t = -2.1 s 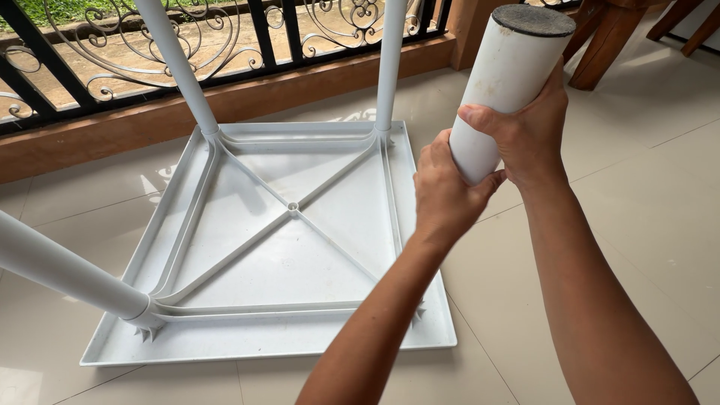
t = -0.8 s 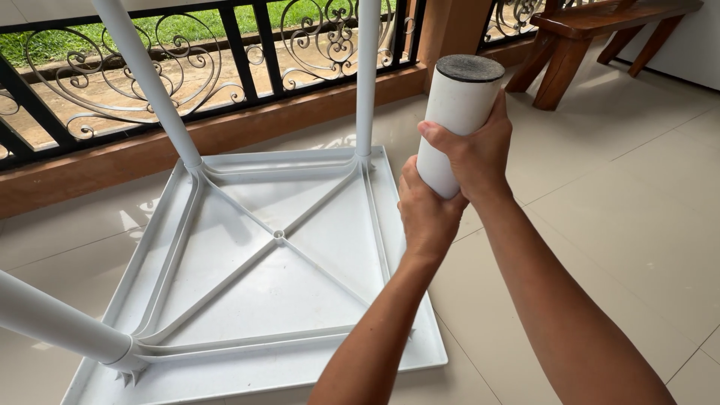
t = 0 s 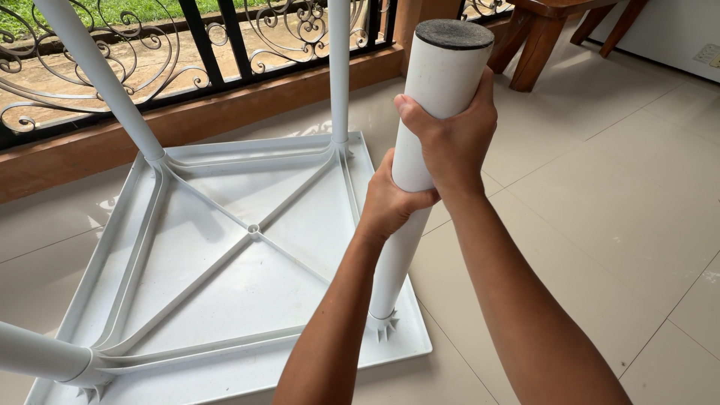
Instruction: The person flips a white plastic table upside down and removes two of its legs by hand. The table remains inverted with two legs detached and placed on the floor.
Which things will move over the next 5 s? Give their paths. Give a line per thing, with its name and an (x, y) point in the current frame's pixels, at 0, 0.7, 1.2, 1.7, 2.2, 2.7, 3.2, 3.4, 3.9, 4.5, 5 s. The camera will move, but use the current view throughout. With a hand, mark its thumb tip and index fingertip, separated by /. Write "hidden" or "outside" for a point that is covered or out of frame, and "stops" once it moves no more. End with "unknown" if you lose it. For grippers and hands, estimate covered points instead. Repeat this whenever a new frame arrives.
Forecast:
white plastic table leg: (416, 178) (422, 184) (438, 175) (435, 174) (443, 159) (433, 185) (420, 186) (414, 183) (397, 193) (409, 179) (422, 188)
left hand: (438, 199)/(422, 156) (441, 218)/(424, 150) (463, 173)/(416, 150) (460, 194)/(437, 125) (475, 166)/(421, 124) (457, 213)/(436, 160) (445, 213)/(446, 151) (450, 201)/(434, 154) (435, 203)/(394, 151) (457, 175)/(400, 149) (440, 214)/(414, 124)
right hand: (405, 101)/(446, 68) (396, 117)/(465, 73) (444, 120)/(442, 80) (419, 96)/(488, 66) (460, 109)/(445, 61) (416, 115)/(509, 63) (416, 109)/(481, 90) (416, 112)/(467, 93) (409, 134)/(428, 93) (410, 140)/(409, 104) (412, 147)/(489, 99)

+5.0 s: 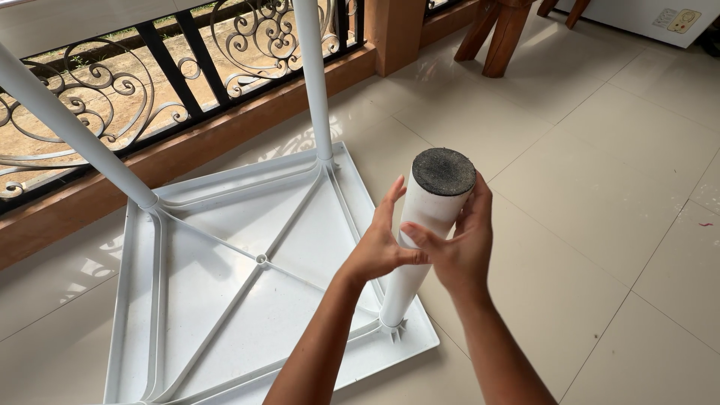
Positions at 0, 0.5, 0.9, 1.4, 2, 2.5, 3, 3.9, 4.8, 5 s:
white plastic table leg: (416, 245) (414, 243) (409, 244) (405, 242) (411, 250) (400, 246) (400, 244) (422, 218) (400, 225) (406, 225)
left hand: (433, 260)/(398, 178) (453, 220)/(401, 201) (431, 261)/(408, 189) (440, 232)/(388, 214) (420, 279)/(429, 227) (432, 247)/(390, 222) (402, 252)/(401, 172) (460, 196)/(434, 144) (440, 173)/(418, 128) (453, 172)/(409, 131)
right hand: (406, 222)/(462, 169) (424, 211)/(416, 169) (385, 212)/(446, 173) (415, 229)/(399, 176) (387, 216)/(455, 193) (403, 242)/(398, 183) (391, 282)/(414, 223) (394, 241)/(406, 206) (369, 237)/(404, 216) (373, 248)/(403, 215)

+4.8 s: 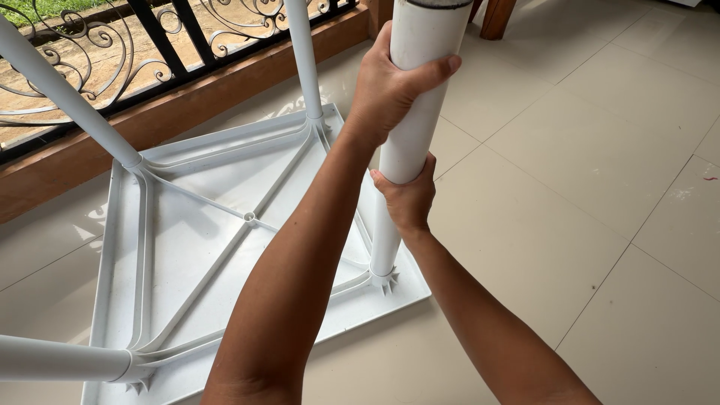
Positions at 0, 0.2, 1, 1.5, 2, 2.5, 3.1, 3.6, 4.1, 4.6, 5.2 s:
white plastic table leg: (405, 152) (411, 151) (408, 69) (380, 207) (360, 246) (358, 266) (341, 227) (315, 120) (326, 154) (345, 182) (374, 183)
left hand: (452, 68)/(426, 30) (466, 67)/(416, 32) outside (409, 239)/(395, 183) (389, 299)/(374, 266) (379, 318)/(372, 321) (389, 310)/(378, 300) (391, 256)/(372, 236) (390, 262)/(376, 246) (383, 242)/(373, 237) (353, 244)/(406, 224)
right hand: (371, 173)/(409, 152) (375, 183)/(409, 150) (400, 120)/(372, 61) (384, 207)/(383, 199) (410, 253)/(392, 272) (398, 301)/(394, 325) (373, 268)/(363, 278) (355, 188)/(338, 193) (354, 197)/(342, 204) (361, 175)/(339, 192) (418, 188)/(362, 192)

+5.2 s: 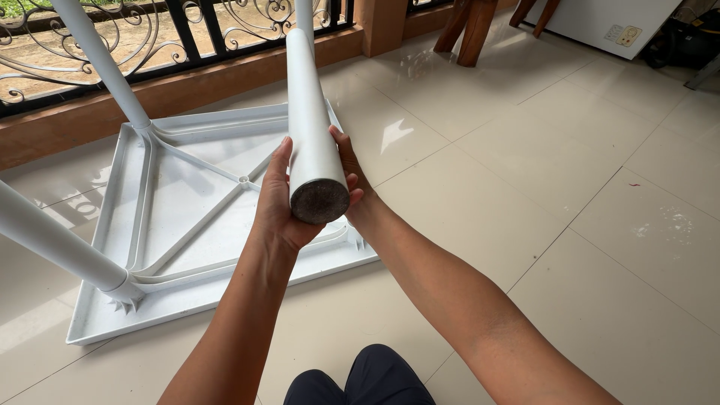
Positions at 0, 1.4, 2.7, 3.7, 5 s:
white plastic table leg: (307, 115) (318, 144) (356, 164) (394, 209) (404, 166)
left hand: (284, 140)/(329, 148) (354, 237)/(319, 217) (372, 245)/(361, 230) (400, 237)/(394, 249) (399, 210)/(382, 215)
right hand: (338, 123)/(304, 132) (320, 169)/(317, 188) (374, 188)/(347, 197) (408, 225)/(392, 235) (419, 206)/(404, 215)

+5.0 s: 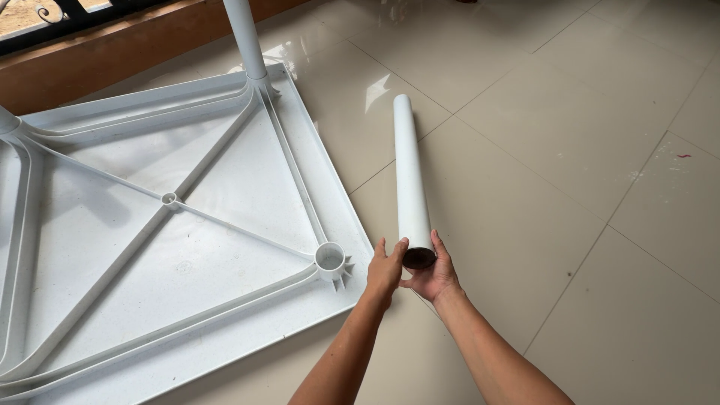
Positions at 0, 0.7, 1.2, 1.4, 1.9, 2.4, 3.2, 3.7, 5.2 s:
white plastic table leg: (409, 174) (406, 157) (400, 147) (397, 144) (408, 143) (413, 141) (412, 151) (407, 169) (407, 169)
white square plastic table: (170, 200) (170, 200) (170, 200) (170, 200) (170, 200) (170, 200) (170, 200) (161, 213) (177, 210)
left hand: (405, 239)/(380, 238) (385, 230)/(383, 234) (385, 234)/(385, 234) (383, 241)/(379, 236) (325, 266)/(325, 260) (277, 316)/(264, 307) (216, 386)/(198, 360) outside unknown
right hand: (433, 231)/(410, 237) (420, 228)/(407, 237) (396, 236)/(415, 236) (393, 227)/(414, 225) (401, 226)/(418, 223) (384, 242)/(388, 221) (386, 250)/(394, 229) (336, 273)/(361, 257) (331, 307)/(340, 303)

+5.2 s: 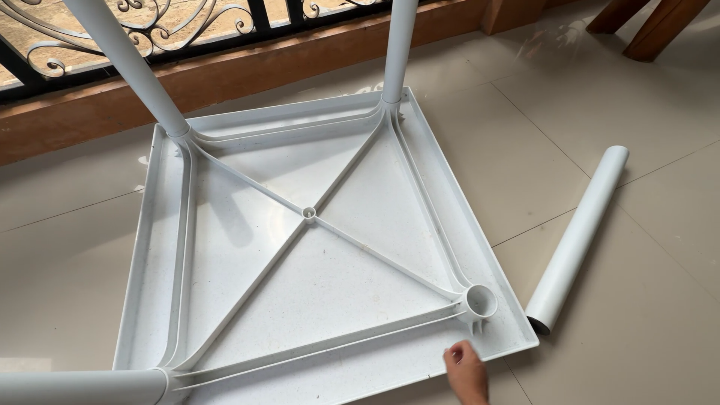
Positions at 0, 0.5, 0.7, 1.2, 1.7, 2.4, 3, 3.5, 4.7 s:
white plastic table leg: (579, 236) (579, 236) (579, 236) (598, 236) (581, 261) stops
white plastic table leg: (73, 389) (73, 389) (73, 389) (73, 389) (73, 389) (73, 389) outside outside (165, 367)
white square plastic table: (309, 214) (309, 214) (309, 214) (309, 214) (309, 214) (309, 214) (309, 214) (311, 218) (361, 202)
right hand: (443, 351)/(453, 350) (430, 376)/(427, 384) (454, 347)/(454, 354) (546, 340)/(553, 327) (499, 312)/(514, 282) (251, 330)/(252, 265) outside outside outside/(34, 214)

